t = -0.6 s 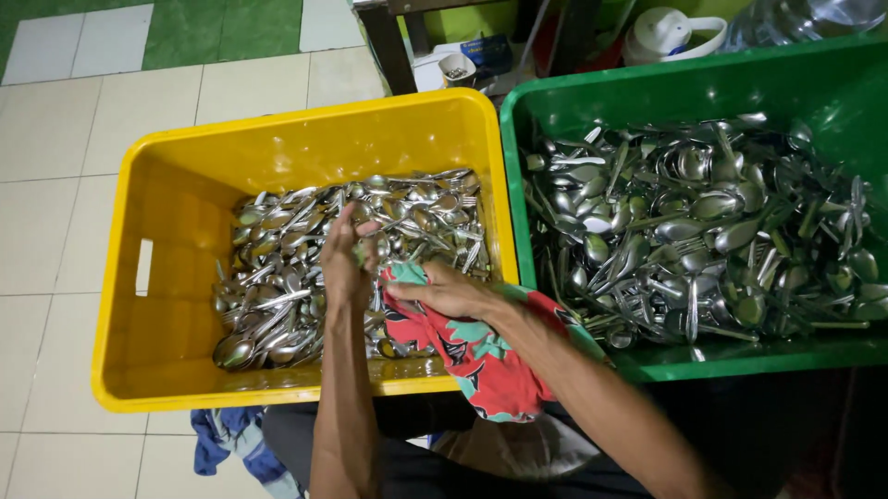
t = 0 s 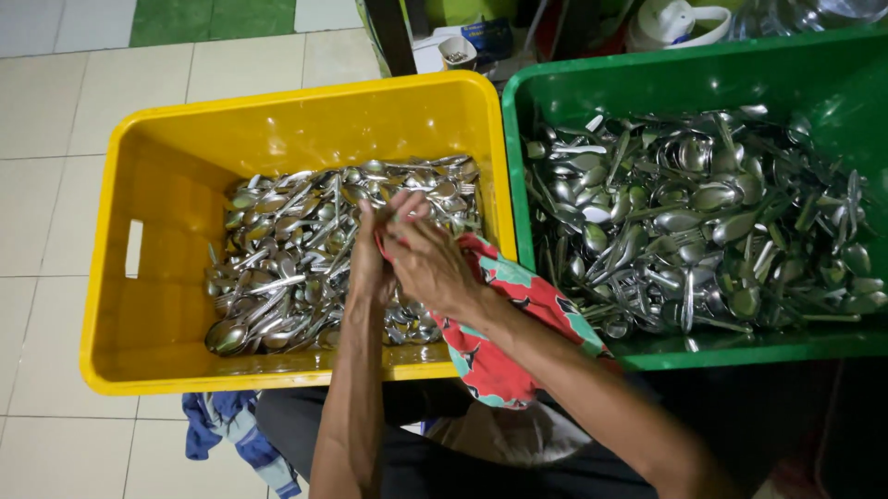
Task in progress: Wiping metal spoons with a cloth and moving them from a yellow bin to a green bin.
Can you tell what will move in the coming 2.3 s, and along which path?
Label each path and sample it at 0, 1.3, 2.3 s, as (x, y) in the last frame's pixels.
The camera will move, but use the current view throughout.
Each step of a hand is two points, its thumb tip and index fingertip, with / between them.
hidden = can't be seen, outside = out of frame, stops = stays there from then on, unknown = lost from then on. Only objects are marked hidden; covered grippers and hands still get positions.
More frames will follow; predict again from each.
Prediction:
metal spoon: hidden (352, 214) (417, 245)
left hand: (361, 204)/(403, 194) (357, 229)/(374, 232) (410, 284)/(414, 268)
right hand: (395, 255)/(380, 243) (418, 253)/(420, 246) (428, 223)/(430, 213)

